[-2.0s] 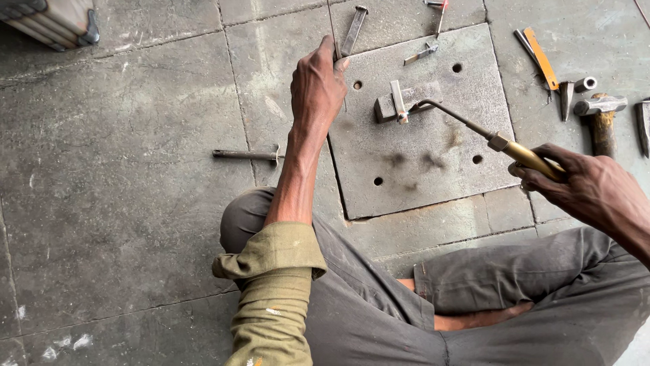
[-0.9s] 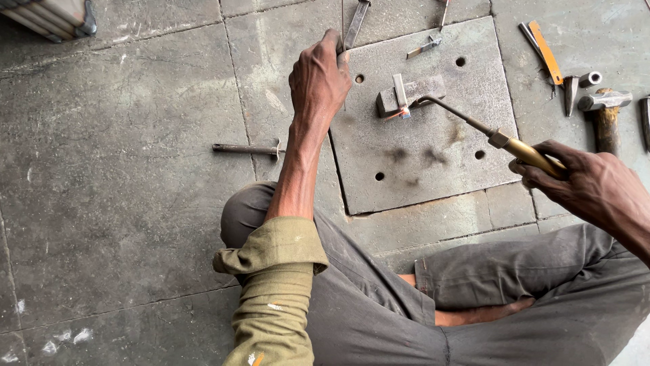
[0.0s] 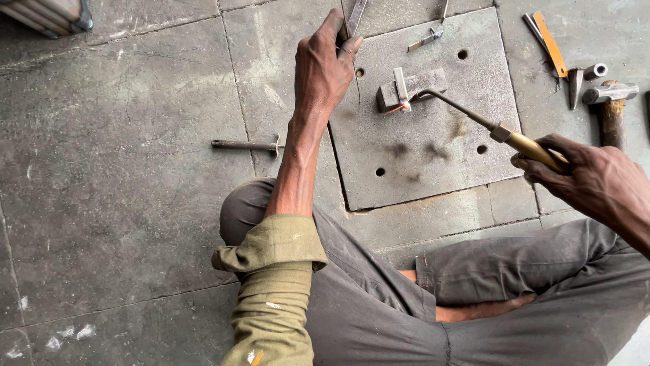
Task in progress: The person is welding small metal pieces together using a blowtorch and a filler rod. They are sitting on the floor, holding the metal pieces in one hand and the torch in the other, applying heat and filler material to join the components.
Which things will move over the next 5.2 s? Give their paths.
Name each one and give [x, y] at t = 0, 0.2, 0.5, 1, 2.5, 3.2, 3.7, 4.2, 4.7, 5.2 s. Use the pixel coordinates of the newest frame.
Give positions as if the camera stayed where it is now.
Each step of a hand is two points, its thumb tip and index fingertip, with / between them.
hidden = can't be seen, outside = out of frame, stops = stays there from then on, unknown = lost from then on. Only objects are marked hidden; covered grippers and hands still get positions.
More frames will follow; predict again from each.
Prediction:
brass gas welding torch: [502, 134] [502, 133] [500, 137] [477, 146] [490, 156] [480, 160] [479, 162] [478, 162] [477, 163] [479, 168]
thin copper-coloured filler rod: [354, 73] [354, 70] hidden hidden hidden [317, 64] [329, 71] [335, 75] [331, 69] [342, 63]
left hand: [357, 40]/[349, 33] [356, 44]/[346, 36] [350, 31]/[365, 5] [418, 98]/[451, 75] [377, 48]/[369, 46] [337, 73]/[331, 72] [347, 79]/[337, 75] [353, 84]/[341, 81] [346, 76]/[337, 76] [335, 64]/[318, 34]
right hand: [525, 173]/[541, 158] [526, 174]/[544, 159] [525, 171]/[538, 157] [504, 180]/[515, 164] [517, 188]/[523, 177] [506, 186]/[503, 176] [506, 188]/[501, 178] [502, 189]/[498, 179] [503, 189]/[499, 179] [505, 194]/[501, 184]

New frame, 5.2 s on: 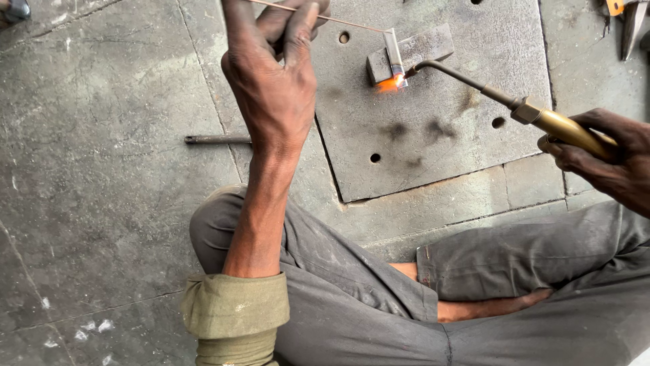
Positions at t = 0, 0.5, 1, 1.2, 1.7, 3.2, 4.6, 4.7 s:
brass gas welding torch: [526, 112] [526, 110] [532, 109] [527, 112] [525, 111] [504, 103] [501, 108] [502, 108]
thin copper-coloured filler rod: [310, 13] [309, 16] [318, 20] [322, 20] [326, 23] [290, 11] [303, 12] [304, 12]
left hand: [306, 10]/outside [316, 19]/outside [328, 24]/[324, 5] [333, 25]/[329, 6] [346, 26]/[336, 15] [367, 43]/[352, 39] [371, 45]/[358, 40] [374, 45]/[360, 41]
right hand: [554, 150]/[554, 134] [552, 149]/[553, 133] [555, 149]/[559, 134] [554, 148]/[555, 134] [553, 147]/[554, 133] [525, 153]/[530, 136] [523, 156]/[527, 142] [522, 156]/[528, 142]

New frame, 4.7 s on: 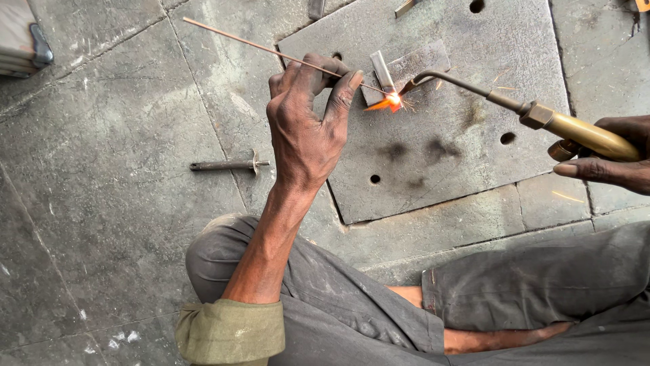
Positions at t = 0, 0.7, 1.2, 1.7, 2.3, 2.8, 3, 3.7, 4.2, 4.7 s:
brass gas welding torch: [537, 116] [540, 115] [539, 119] [538, 120] [558, 136] [516, 160] stops
thin copper-coloured filler rod: [287, 57] [290, 58] [303, 66] [306, 67] [316, 77] [319, 70] [325, 72] [339, 77] [341, 77] [354, 91]
left hand: [360, 80]/[348, 76] [362, 83]/[349, 77] [370, 88]/[358, 84] [371, 90]/[359, 85] [379, 90]/[368, 84] [380, 91]/[369, 85] [385, 93]/[374, 88] [393, 98]/[379, 89] [395, 97]/[380, 91] [396, 101]/[389, 92]
right hand: [562, 171]/[571, 153] [564, 175]/[576, 155] [564, 177]/[574, 157] [564, 178]/[577, 158] [582, 186]/[556, 193] [522, 226]/[536, 224] [519, 231]/[535, 222] [523, 228]/[544, 221] [521, 228]/[540, 220] [518, 229]/[532, 220]

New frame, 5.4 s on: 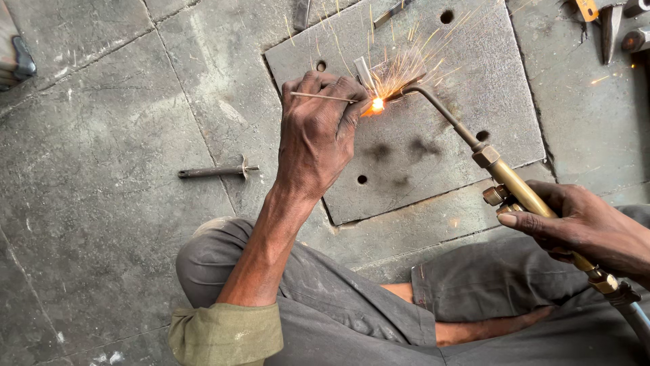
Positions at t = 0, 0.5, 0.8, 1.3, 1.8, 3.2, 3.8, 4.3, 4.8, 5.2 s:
thin copper-coloured filler rod: [330, 98] [334, 100] [339, 106] [335, 105] [344, 110] stops

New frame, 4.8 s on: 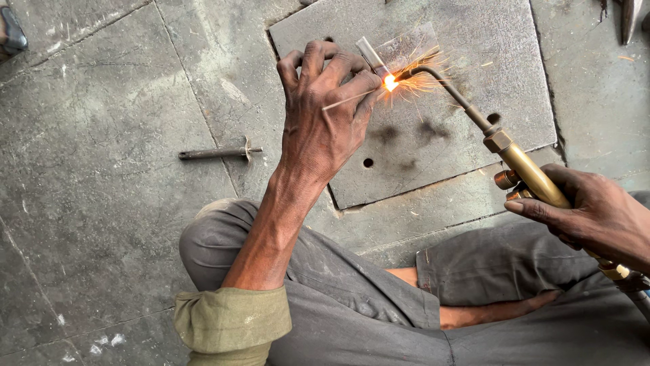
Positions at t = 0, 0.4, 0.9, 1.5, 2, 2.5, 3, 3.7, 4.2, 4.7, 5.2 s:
thin copper-coloured filler rod: [353, 98] [350, 95] [346, 92] [340, 83] [352, 84] [357, 88] [357, 81] [358, 77] [363, 78] [363, 62] [365, 48]
left hand: [386, 93]/[379, 81] [384, 93]/[376, 81] [384, 92]/[370, 81] [378, 84]/[365, 80] [382, 90]/[372, 80] [386, 89]/[380, 77] [386, 89]/[379, 76] [383, 86]/[376, 76] [386, 88]/[378, 76] [382, 81]/[371, 74] [378, 75]/[372, 75]
right hand: [507, 209]/[520, 195] [508, 210]/[517, 192] [505, 210]/[516, 193] [512, 208]/[534, 199] [511, 209]/[536, 195] [512, 209]/[539, 197] [514, 207]/[543, 199] [517, 206]/[548, 193] [515, 207]/[549, 191] [517, 208]/[551, 196] [512, 208]/[543, 191]

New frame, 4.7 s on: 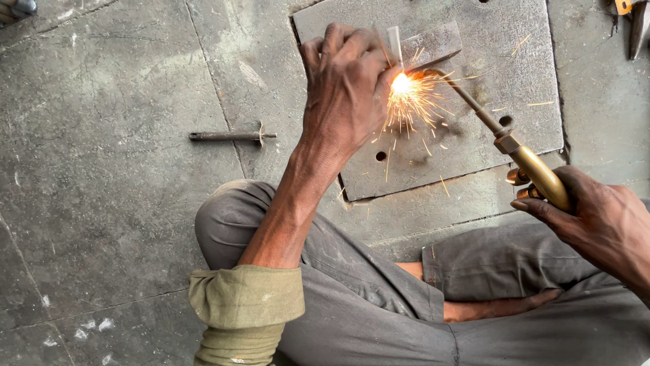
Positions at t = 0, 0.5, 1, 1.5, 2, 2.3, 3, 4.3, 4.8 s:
brass gas welding torch: [508, 143] [505, 140] [505, 139] [535, 127] [541, 127] [535, 116] [534, 119] [535, 112] [535, 113]
thin copper-coloured filler rod: [385, 49] [388, 34] [371, 44] [342, 20] [368, 21] [364, 13] [367, 20] stops
left hand: [403, 70]/[392, 62] [399, 64]/[393, 63] [399, 64]/[389, 59] [381, 23]/[368, 23] [377, 19]/[360, 22] [376, 20]/[363, 19] [372, 20]/[358, 18] [380, 26]/[365, 20] [381, 27]/[364, 27]
right hand: [522, 207]/[554, 197] [517, 206]/[547, 191] [516, 203]/[539, 183] [531, 191]/[544, 171] [559, 174]/[567, 156] [557, 175]/[565, 156] [557, 184]/[569, 160] [559, 178]/[571, 156] [560, 180]/[573, 155]

